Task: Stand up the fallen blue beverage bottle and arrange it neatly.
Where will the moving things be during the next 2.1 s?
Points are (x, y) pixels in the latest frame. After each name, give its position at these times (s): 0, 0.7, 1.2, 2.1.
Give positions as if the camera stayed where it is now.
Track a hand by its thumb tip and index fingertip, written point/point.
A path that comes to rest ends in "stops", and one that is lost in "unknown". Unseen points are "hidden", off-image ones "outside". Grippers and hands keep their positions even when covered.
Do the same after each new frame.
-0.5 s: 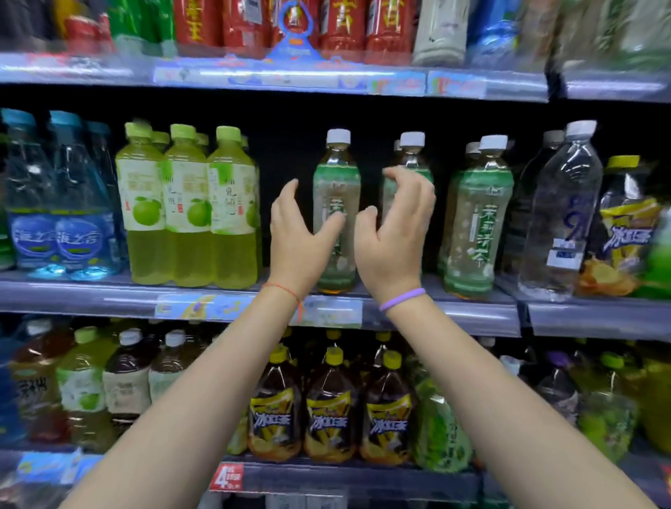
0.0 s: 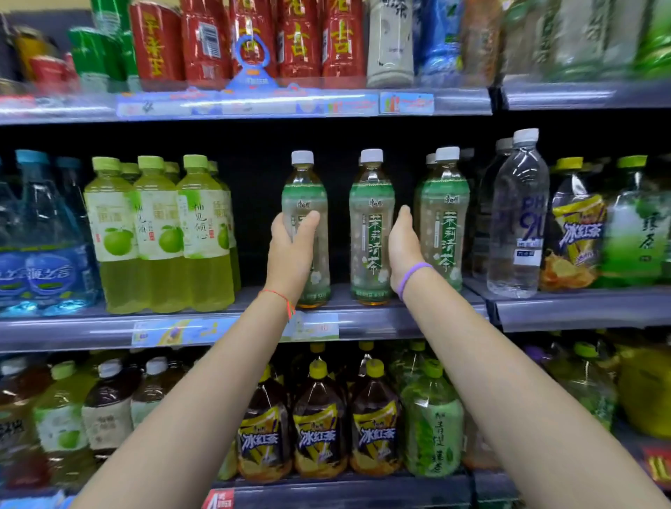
green-label jasmine tea bottle: (371, 229) (352, 230) stops
left hand: (312, 214)/(301, 212) (321, 216)/(302, 215) (361, 223)/(341, 180) (407, 239)/(381, 195)
right hand: (402, 207)/(394, 228) (371, 209)/(353, 226) (399, 193)/(383, 192) (445, 206)/(420, 224)

